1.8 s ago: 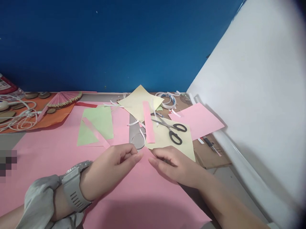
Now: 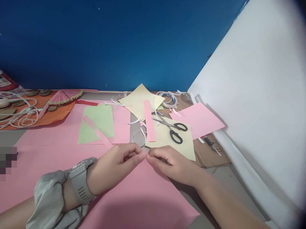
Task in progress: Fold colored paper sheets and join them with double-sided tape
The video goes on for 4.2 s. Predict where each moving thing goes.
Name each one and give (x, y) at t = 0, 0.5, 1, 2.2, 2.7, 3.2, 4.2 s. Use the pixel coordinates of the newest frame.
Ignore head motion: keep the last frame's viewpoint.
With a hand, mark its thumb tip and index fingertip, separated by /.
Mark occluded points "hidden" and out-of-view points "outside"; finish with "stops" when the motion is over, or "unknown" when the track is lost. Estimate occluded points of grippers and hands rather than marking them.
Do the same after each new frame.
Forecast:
pink paper sheet with yellow and green edge: (140, 198) (145, 197) (146, 188) (151, 177) (148, 172) (175, 106) (138, 133)
left hand: (144, 152)/(137, 164) (143, 152)/(129, 162) (141, 152)/(131, 159) (130, 147)/(115, 151) (128, 145)/(114, 148) (121, 131)/(120, 144) (142, 159)/(145, 180)
right hand: (148, 157)/(162, 166) (152, 156)/(165, 163) (153, 147)/(167, 155) (161, 133)/(174, 142) (163, 131)/(174, 141) (199, 119)/(201, 115) (147, 172)/(147, 181)

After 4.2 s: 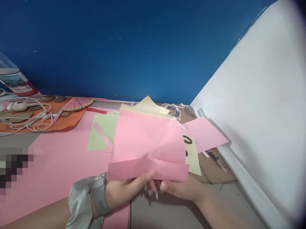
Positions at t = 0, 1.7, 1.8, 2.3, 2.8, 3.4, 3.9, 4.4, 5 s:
pink paper sheet with yellow and green edge: (147, 144) (144, 149) (141, 146) (136, 142) (133, 140) (131, 138) (141, 146) (142, 151) (146, 146)
right hand: (158, 183)/(156, 193) (152, 164)/(152, 175) (153, 161)/(154, 172) (157, 156)/(159, 163) (161, 153)/(162, 158) (164, 149)/(167, 153) (154, 163)/(159, 178) (156, 163)/(165, 181) (159, 160)/(165, 173)

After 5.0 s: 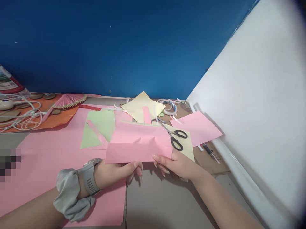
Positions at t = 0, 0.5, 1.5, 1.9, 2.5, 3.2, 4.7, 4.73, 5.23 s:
pink paper sheet with yellow and green edge: (141, 142) (146, 139) (152, 132) (152, 131) (154, 132) (161, 130) (143, 130) (144, 130) (153, 134)
left hand: (141, 160)/(141, 172) (139, 156)/(137, 164) (133, 147)/(133, 153) (132, 144)/(132, 149) (129, 141)/(128, 147) (120, 133)/(123, 137) (114, 131)/(130, 136) (114, 131)/(123, 131) (132, 149)/(134, 152)
right hand: (154, 155)/(160, 168) (158, 152)/(163, 163) (164, 145)/(169, 156) (164, 144)/(167, 154) (166, 143)/(170, 152) (169, 140)/(175, 151) (167, 136)/(169, 139) (168, 135)/(169, 138) (185, 134)/(185, 135)

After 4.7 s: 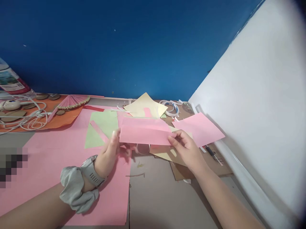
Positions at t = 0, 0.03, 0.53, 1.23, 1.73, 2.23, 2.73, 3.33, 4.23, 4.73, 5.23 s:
pink paper sheet with yellow and green edge: (145, 131) (146, 131) (155, 135) (150, 170) (152, 176) (154, 181) (156, 185) (148, 192) (144, 201) (158, 192) (153, 189)
left hand: (118, 131)/(133, 136) (119, 131)/(127, 131) (136, 149)/(138, 153) (127, 129)/(121, 141) (138, 146)/(139, 146) (135, 144)/(138, 145) (127, 139)/(131, 148) (144, 165)/(141, 158) (146, 163)/(139, 174) (141, 158)/(140, 169) (126, 138)/(130, 136)
right hand: (169, 136)/(171, 140) (170, 136)/(172, 138) (188, 135)/(188, 136) (174, 150)/(162, 142) (165, 143)/(158, 137) (170, 142)/(162, 143) (176, 143)/(171, 147) (159, 157)/(162, 159) (152, 162)/(156, 169) (164, 148)/(166, 158) (165, 144)/(164, 152)

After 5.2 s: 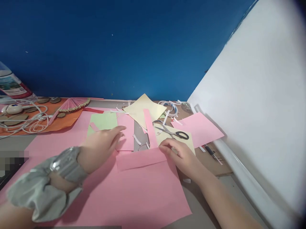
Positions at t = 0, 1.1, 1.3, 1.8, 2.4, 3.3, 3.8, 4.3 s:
pink paper sheet with yellow and green edge: (151, 190) (149, 190) (147, 190) (147, 192) (149, 191) (154, 186) (160, 179) (161, 174)
left hand: (124, 139)/(129, 137) (139, 155)/(135, 165) (138, 155)/(133, 166) (139, 157)/(134, 167) (141, 157)/(138, 166) (138, 154)/(138, 163) (133, 152)/(133, 159) (128, 148)/(130, 154)
right hand: (162, 145)/(162, 152) (154, 151)/(150, 154) (162, 144)/(159, 146) (158, 148)/(154, 152) (156, 150)/(155, 156) (162, 148)/(160, 154) (169, 139)/(167, 143) (174, 137)/(170, 138)

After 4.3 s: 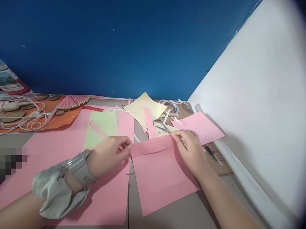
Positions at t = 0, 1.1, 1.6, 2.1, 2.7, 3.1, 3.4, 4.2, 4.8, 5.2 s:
pink paper sheet with yellow and green edge: (162, 173) (168, 149) (157, 155) (162, 130) (143, 142) (142, 128) (145, 140) (150, 167) (142, 162) (142, 164)
left hand: (129, 147)/(131, 153) (115, 124)/(148, 137) unknown
right hand: (175, 136)/(172, 138) (211, 150)/(204, 150) (194, 161)/(191, 165) (183, 157)/(170, 132) (163, 144)/(161, 144) (171, 134)/(164, 135) (172, 136)/(168, 139) (173, 134)/(168, 139) (172, 135)/(173, 146) (173, 133)/(170, 142)

